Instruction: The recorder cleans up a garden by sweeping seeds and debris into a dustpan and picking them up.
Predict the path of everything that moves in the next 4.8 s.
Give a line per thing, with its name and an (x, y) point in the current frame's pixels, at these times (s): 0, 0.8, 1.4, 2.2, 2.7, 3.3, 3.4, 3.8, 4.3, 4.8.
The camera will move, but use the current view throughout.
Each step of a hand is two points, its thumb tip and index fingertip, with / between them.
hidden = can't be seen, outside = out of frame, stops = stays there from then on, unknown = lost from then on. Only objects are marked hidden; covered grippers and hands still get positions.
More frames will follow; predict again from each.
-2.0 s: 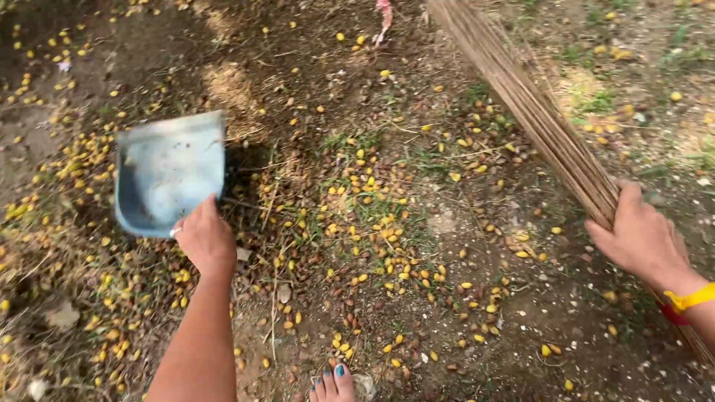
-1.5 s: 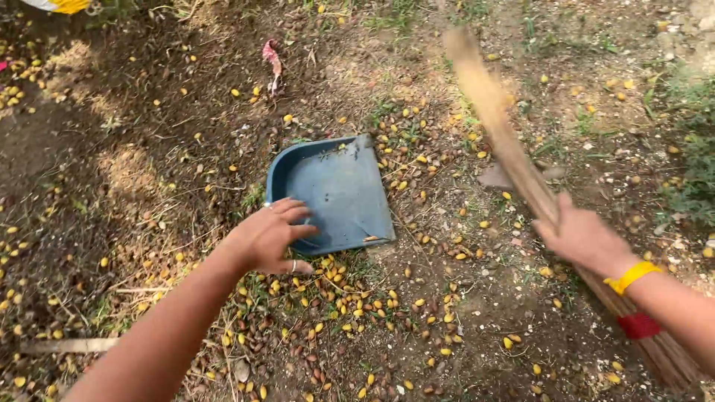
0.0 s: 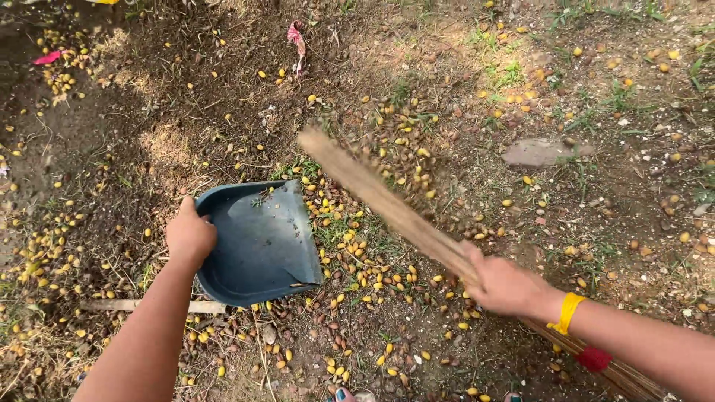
blue plastic dustpan: (257, 242) (325, 178) (329, 167) (333, 170) (334, 169) (323, 181) (322, 183) (329, 179) (338, 180) (348, 80)
stick broom with red band: (475, 271) (563, 172) (539, 174) (535, 220) (493, 240) (607, 148) stops
bunch of yellow and brown seeds with twigs: (402, 145) (412, 128) (412, 128) (412, 128) (374, 141) (361, 153) (361, 153) (365, 148) (354, 172) (357, 79)
left hand: (205, 220)/(195, 210) (276, 166)/(263, 148) (277, 163)/(262, 139) (285, 162)/(264, 142) (290, 163)/(272, 147) (273, 166)/(260, 149) (274, 170)/(262, 153) (279, 175)/(267, 153) (287, 166)/(276, 156) (291, 96)/(283, 86)
right hand: (475, 283)/(470, 238) (540, 187)/(594, 160) (514, 170)/(533, 123) (497, 206)/(508, 174) (441, 215)/(447, 193) (526, 120)/(551, 80) (471, 108)/(482, 79) (378, 143)/(373, 136) (381, 129)/(384, 113) (425, 147)/(435, 129)

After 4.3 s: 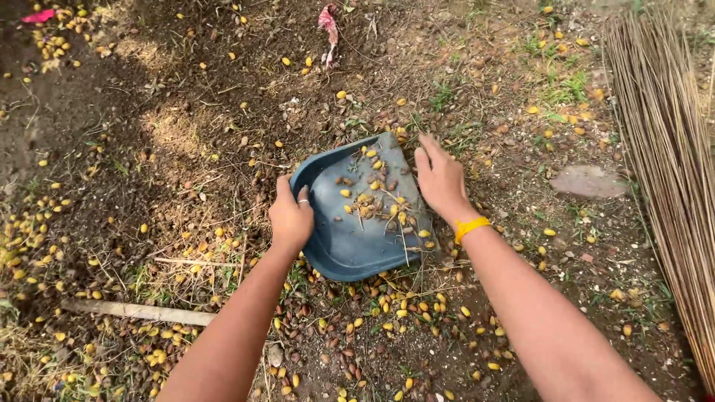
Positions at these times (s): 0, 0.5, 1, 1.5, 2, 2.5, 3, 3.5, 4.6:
blue plastic dustpan: (360, 208) (380, 103) (392, 103) (409, 106) (428, 142) stops
bunch of yellow and brown seeds with twigs: (378, 201) (391, 102) (410, 102) (423, 105) (428, 162) stops
left hand: (303, 189)/(292, 177) (316, 115)/(306, 102) (328, 167)/(321, 150) (369, 146)/(341, 106) (361, 143)/(360, 125) (350, 186)/(365, 171) (372, 185)/(386, 163) (341, 161)/(352, 132) (372, 204)/(384, 199)
right hand: (412, 157)/(415, 139) (459, 180)/(469, 160) (351, 233)/(360, 195) (362, 275)/(352, 217) (400, 241)/(396, 232) (433, 157)/(439, 134) (366, 289)/(353, 247) (402, 228)/(398, 218) (405, 247)/(397, 236)

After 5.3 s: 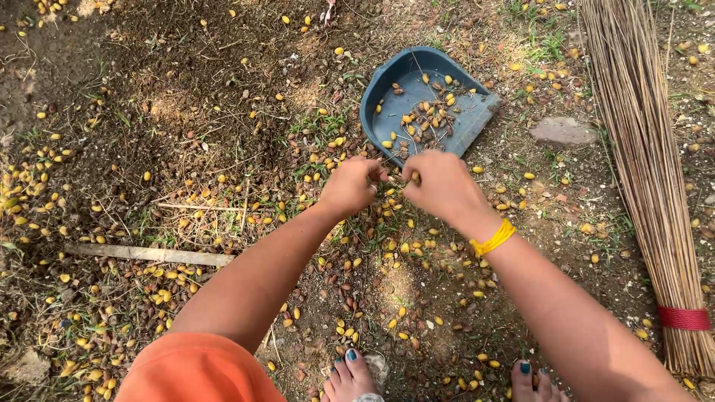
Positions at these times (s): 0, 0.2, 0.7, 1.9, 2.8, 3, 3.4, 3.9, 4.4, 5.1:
blue plastic dustpan: (426, 109) (426, 109) (426, 109) (426, 109) (458, 106) (444, 104) (420, 86) stops
bunch of yellow and brown seeds with twigs: (427, 116) (427, 116) (427, 116) (427, 116) (444, 111) (432, 111) (416, 91) stops
left hand: (371, 186)/(381, 179) (381, 198)/(386, 188) (381, 246)/(388, 244) (404, 199)/(400, 195) (405, 141)/(389, 102) (379, 141)/(371, 106) (388, 181)/(396, 168) (376, 192)/(393, 179) (370, 183)/(387, 172) (357, 194)/(375, 176)
right hand: (412, 187)/(409, 181) (424, 155)/(417, 144) (413, 221)/(411, 214) (509, 174)/(517, 168) (483, 171)/(483, 165) (464, 150)/(468, 132) (443, 188)/(443, 172) (427, 197)/(419, 181) (427, 117)/(430, 104) (398, 230)/(399, 208)

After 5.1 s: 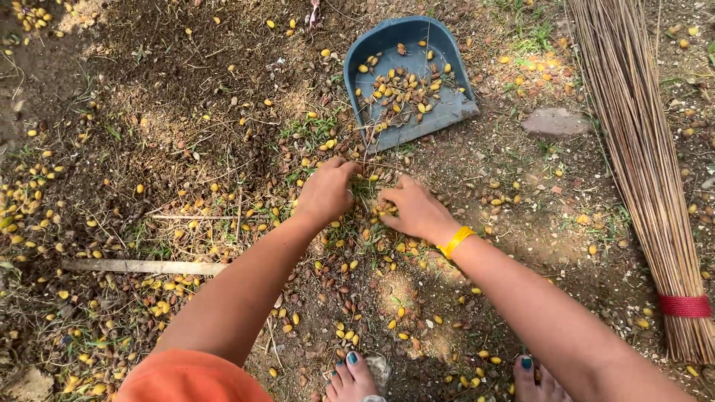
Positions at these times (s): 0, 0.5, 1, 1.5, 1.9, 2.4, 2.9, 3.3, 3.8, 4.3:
bunch of yellow and brown seeds with twigs: (402, 89) (402, 89) (402, 89) (402, 89) (402, 89) (402, 89) (402, 89) (402, 89) (368, 92) (362, 68)
left hand: (340, 190)/(358, 171) (347, 189)/(363, 176) (355, 195)/(364, 189) (353, 195)/(363, 189) (335, 191)/(347, 180) (311, 192)/(312, 136) (317, 186)/(313, 140) (319, 178)/(324, 165) (367, 80)/(361, 55) (340, 165)/(341, 152)
right hand: (384, 224)/(384, 201) (408, 130)/(410, 118) (396, 258)/(367, 215) (402, 231)/(392, 224) (399, 156)/(397, 145) (338, 192)/(339, 172) (341, 195)/(343, 172) (376, 202)/(372, 187) (389, 99)/(393, 70) (408, 151)/(425, 138)

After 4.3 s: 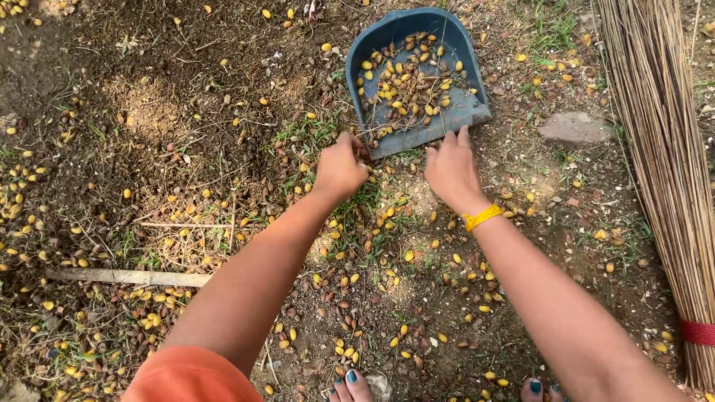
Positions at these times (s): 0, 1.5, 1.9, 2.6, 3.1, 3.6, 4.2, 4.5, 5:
left hand: (358, 163)/(358, 150) (332, 183)/(343, 158) (359, 200)/(355, 170) (346, 206)/(358, 179) (367, 148)/(369, 139) (374, 133)/(372, 115) (299, 189)/(317, 175) (302, 225)/(299, 183) (300, 214)/(301, 208)
right hand: (430, 150)/(446, 136) (368, 188)/(365, 177) (370, 214)/(359, 164) (389, 144)/(383, 140) (381, 223)/(378, 193) (391, 247)/(389, 232) (369, 183)/(366, 160) (337, 265)/(315, 214) (350, 233)/(345, 224)

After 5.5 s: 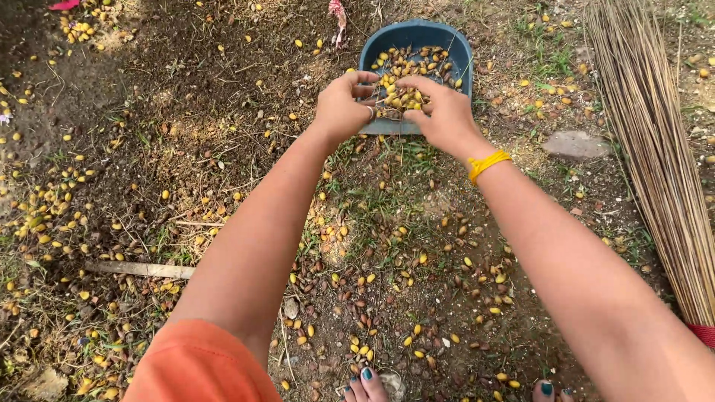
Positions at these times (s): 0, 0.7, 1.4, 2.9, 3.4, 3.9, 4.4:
blue plastic dustpan: (416, 76) (416, 76) (416, 76) (420, 91) (423, 125) (403, 142) (403, 142)
bunch of yellow and brown seeds with twigs: (406, 84) (410, 80) (410, 80) (416, 95) (420, 126) (403, 141) (403, 141)
left hand: (375, 115)/(376, 89) (367, 171)/(380, 163) (364, 161)/(372, 151) (380, 156)/(357, 113) (379, 179)/(357, 133) (379, 202)/(378, 163) (375, 220)/(393, 191)
right hand: (405, 117)/(402, 93) (416, 173)/(416, 144) (417, 169)/(404, 160) (466, 144)/(487, 124) (456, 188)/(475, 180) (434, 256)/(440, 211) (424, 277)/(421, 237)

